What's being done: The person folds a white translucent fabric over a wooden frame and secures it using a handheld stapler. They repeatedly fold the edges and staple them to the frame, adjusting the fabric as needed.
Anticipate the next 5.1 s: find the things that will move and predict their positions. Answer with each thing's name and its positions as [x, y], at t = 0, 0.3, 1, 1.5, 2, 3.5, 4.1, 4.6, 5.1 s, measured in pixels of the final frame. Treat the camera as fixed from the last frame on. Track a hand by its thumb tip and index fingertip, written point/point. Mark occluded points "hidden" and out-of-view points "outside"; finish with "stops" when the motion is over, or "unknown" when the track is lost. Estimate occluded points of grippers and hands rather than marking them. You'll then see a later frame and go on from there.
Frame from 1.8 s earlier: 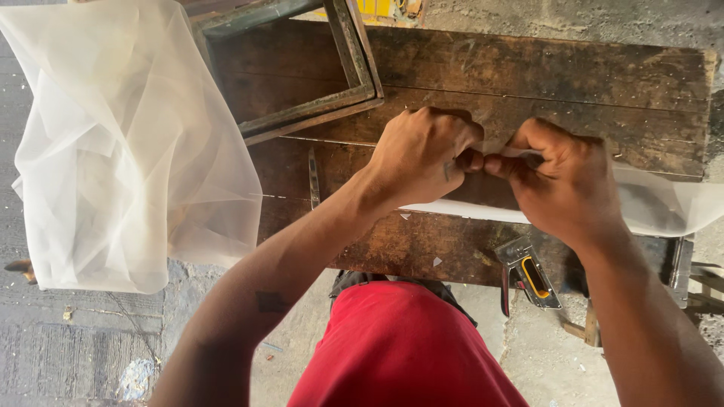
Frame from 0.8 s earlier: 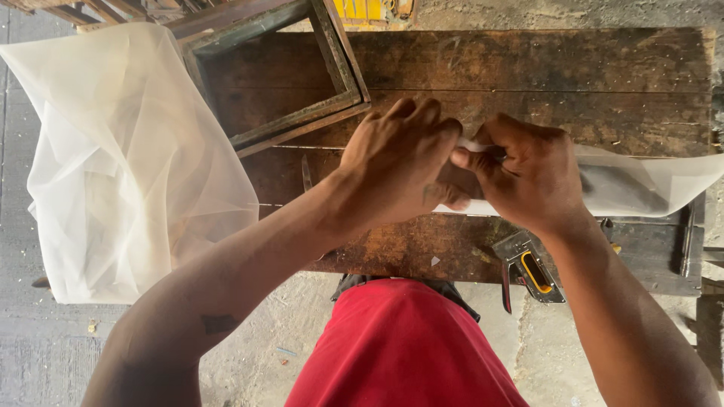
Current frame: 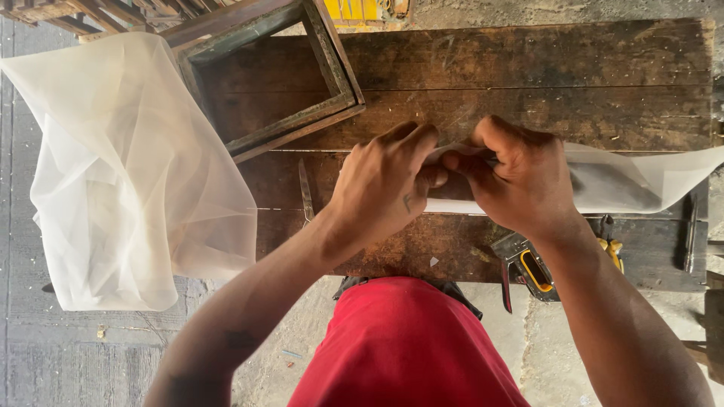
wooden frame covered with white mesh fabric: [475, 187] [472, 186] [463, 181] [473, 179] [492, 176] [490, 181] [499, 190] [516, 189] [516, 197]
left hand: [436, 163]/[433, 156] [432, 164]/[431, 159] [426, 148]/[427, 149] [425, 144]/[423, 146] [456, 181]/[431, 153] [459, 152]/[453, 145] [466, 164]/[439, 156] [470, 179]/[429, 172] [476, 191]/[431, 175]
right hand: [456, 146]/[475, 159] [458, 145]/[474, 155] [470, 130]/[479, 149] [460, 136]/[472, 148] [456, 137]/[462, 142] [492, 139]/[495, 155] [492, 160]/[486, 160] [557, 266]/[567, 274] [491, 274]/[515, 252]

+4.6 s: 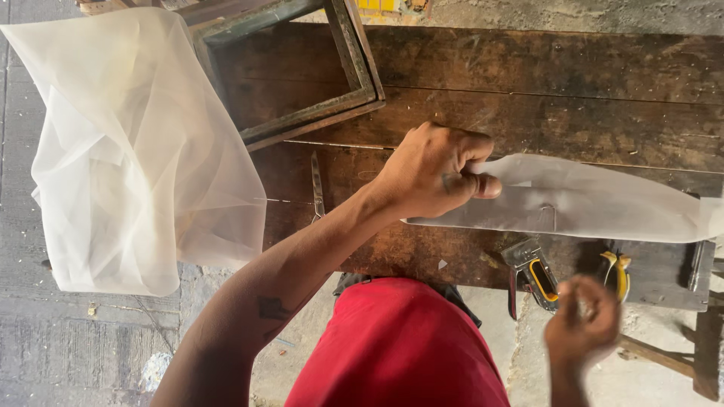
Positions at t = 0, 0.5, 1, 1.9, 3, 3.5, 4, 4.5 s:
wooden frame covered with white mesh fabric: [543, 201] [544, 210] [535, 219] [522, 219] [521, 199] [506, 195] [477, 193] [461, 193]
red and yellow staple gun: [532, 276] [528, 268] [544, 342] [533, 317] [493, 255] [505, 260] stops
left hand: [495, 188]/[453, 177] [502, 200]/[456, 181] [517, 214]/[478, 192] [522, 214]/[506, 201] [480, 192]/[442, 174] [454, 179]/[427, 155] [601, 230]/[609, 142] [584, 209]/[578, 176]
right hand: [566, 278]/[575, 286] [496, 279]/[521, 259] [524, 354]/[525, 369] [524, 304]/[520, 294] [467, 262]/[495, 237] [623, 251]/[650, 162] [600, 199]/[606, 183] [592, 222]/[593, 194]

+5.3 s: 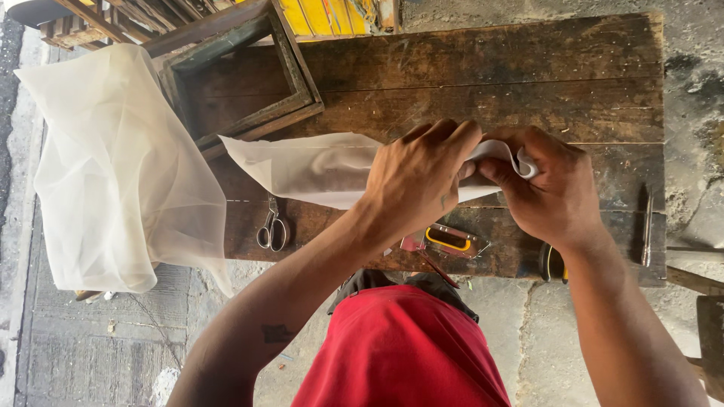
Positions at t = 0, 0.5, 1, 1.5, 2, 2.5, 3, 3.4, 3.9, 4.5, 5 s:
wooden frame covered with white mesh fabric: [362, 172] [365, 171] [362, 164] [363, 164] [363, 160] [366, 162] [414, 170] [417, 172] [435, 173] [442, 186] [448, 190]
red and yellow staple gun: [445, 241] [445, 241] [445, 241] [445, 241] [445, 241] [445, 241] [445, 241] [440, 243] [447, 261] [530, 241] [534, 229]
left hand: [467, 165]/[464, 146] [459, 165]/[462, 157] [455, 156]/[458, 150] [449, 147]/[458, 142] [444, 138]/[451, 126] [452, 131]/[450, 121] [482, 145]/[457, 136] [491, 149]/[466, 142] [514, 146]/[493, 135] [527, 153]/[507, 144] [525, 145]/[523, 130]
right hand: [481, 162]/[489, 143] [483, 157]/[493, 144] [482, 151]/[501, 155] [484, 142]/[500, 157] [479, 131]/[502, 144] [479, 143]/[496, 133] [441, 273]/[463, 231] [436, 264]/[444, 225] [441, 267]/[445, 270] [526, 250]/[546, 279] [520, 226]/[542, 253]

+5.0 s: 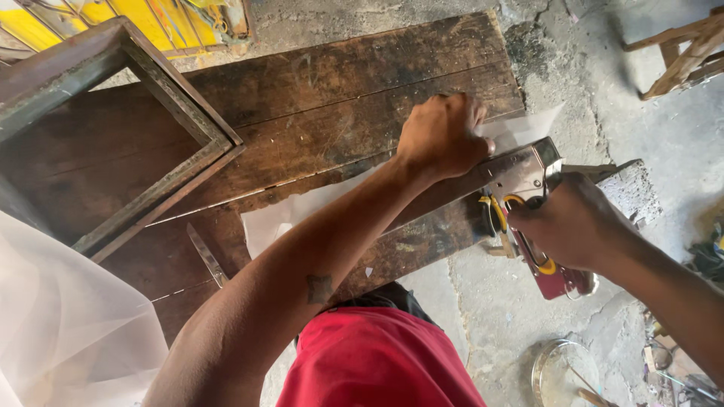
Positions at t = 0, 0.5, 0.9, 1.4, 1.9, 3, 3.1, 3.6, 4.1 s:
wooden frame covered with white mesh fabric: [419, 198] [408, 178] [376, 175] [364, 208] [359, 153] [422, 174] [427, 173] [431, 184] [427, 192]
red and yellow staple gun: [539, 215] [492, 271] [467, 242] [445, 235] [459, 239] stops
left hand: [478, 141]/[468, 129] [475, 139]/[446, 134] [458, 140]/[442, 129] [439, 217]/[417, 176] [154, 203]/[165, 137] [387, 197]/[362, 154] [386, 189]/[366, 150] [378, 180]/[361, 159] [382, 195]/[361, 170]
right hand: [505, 211]/[527, 227] [465, 264]/[475, 266] [425, 245]/[447, 225] [420, 249]/[441, 223] [499, 202]/[480, 141] [449, 195]/[436, 141] [441, 198]/[422, 135] [397, 183]/[396, 160] [393, 178]/[404, 157]

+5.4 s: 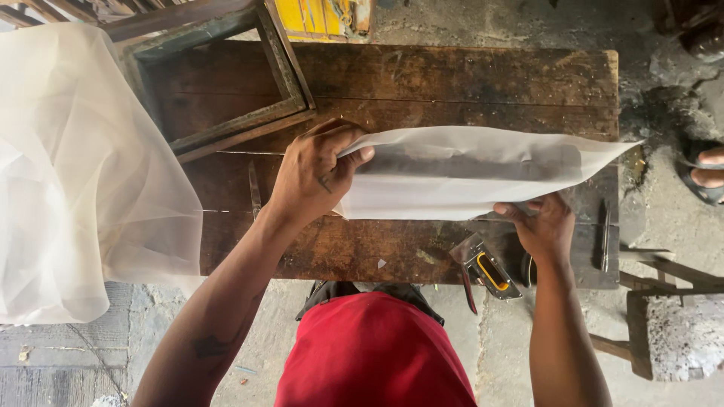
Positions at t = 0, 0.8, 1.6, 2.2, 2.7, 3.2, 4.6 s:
wooden frame covered with white mesh fabric: [458, 175] [450, 171] [450, 175] [447, 176] [442, 179] [438, 180] [454, 176]
left hand: [370, 150]/[359, 145] [360, 145]/[350, 143] [361, 152]/[352, 145] [359, 155]/[348, 147] [354, 156]/[344, 148] [349, 156]/[338, 150] [355, 163]/[346, 154]
right hand: [491, 202]/[521, 182] [474, 208]/[500, 190] [459, 214]/[489, 201] [459, 208]/[483, 196] [464, 213]/[489, 195] [468, 209]/[485, 196] [629, 171]/[662, 152]

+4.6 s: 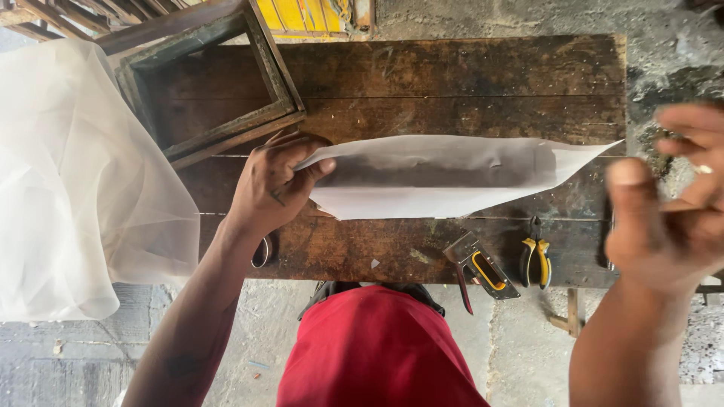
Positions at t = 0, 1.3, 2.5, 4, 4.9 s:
wooden frame covered with white mesh fabric: [436, 175] [411, 194] [398, 196] stops
left hand: [333, 165]/[326, 157] [362, 168]/[348, 158] [349, 163]/[353, 155] [353, 172]/[364, 157] [356, 169]/[361, 161]
right hand: [612, 167]/[649, 146] [371, 165]/[386, 159] [379, 152]/[392, 161] [394, 150]/[384, 147] [394, 152]/[386, 156]

